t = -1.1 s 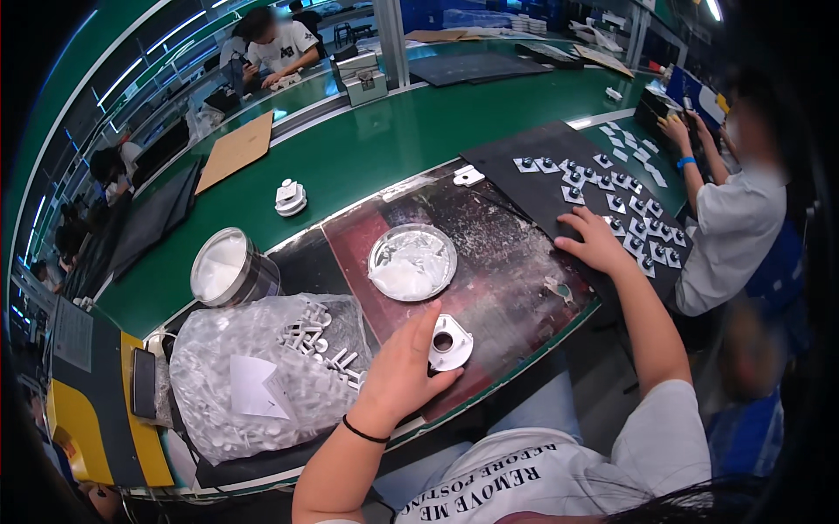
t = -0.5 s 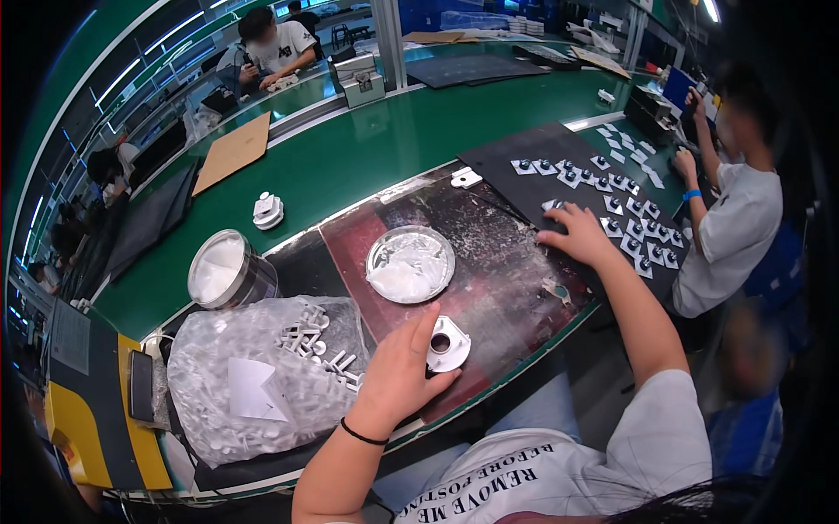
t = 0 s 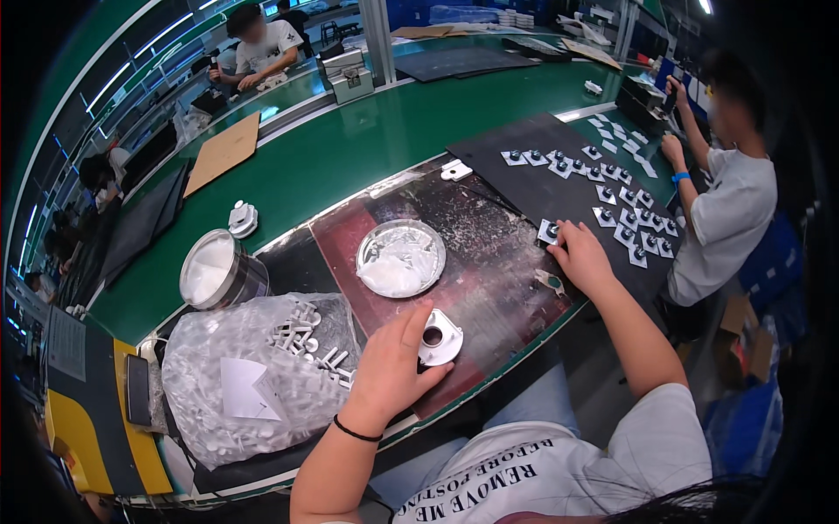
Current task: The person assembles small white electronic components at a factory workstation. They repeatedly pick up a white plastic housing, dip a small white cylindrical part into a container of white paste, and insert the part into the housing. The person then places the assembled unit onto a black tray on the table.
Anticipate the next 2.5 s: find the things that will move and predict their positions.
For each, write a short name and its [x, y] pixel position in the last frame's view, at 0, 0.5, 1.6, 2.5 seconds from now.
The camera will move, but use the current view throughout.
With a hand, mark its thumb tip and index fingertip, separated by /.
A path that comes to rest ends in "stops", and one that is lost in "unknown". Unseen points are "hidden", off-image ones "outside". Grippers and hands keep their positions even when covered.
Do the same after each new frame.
small white square plate with black center: [549, 232] hidden [430, 336] [428, 339]
left hand: [445, 364]/[429, 303] [450, 366]/[421, 294] [445, 360]/[411, 284] [448, 365]/[411, 285]
right hand: [551, 248]/[560, 239] [567, 240]/[571, 230] [449, 328]/[442, 322] [454, 332]/[432, 331]

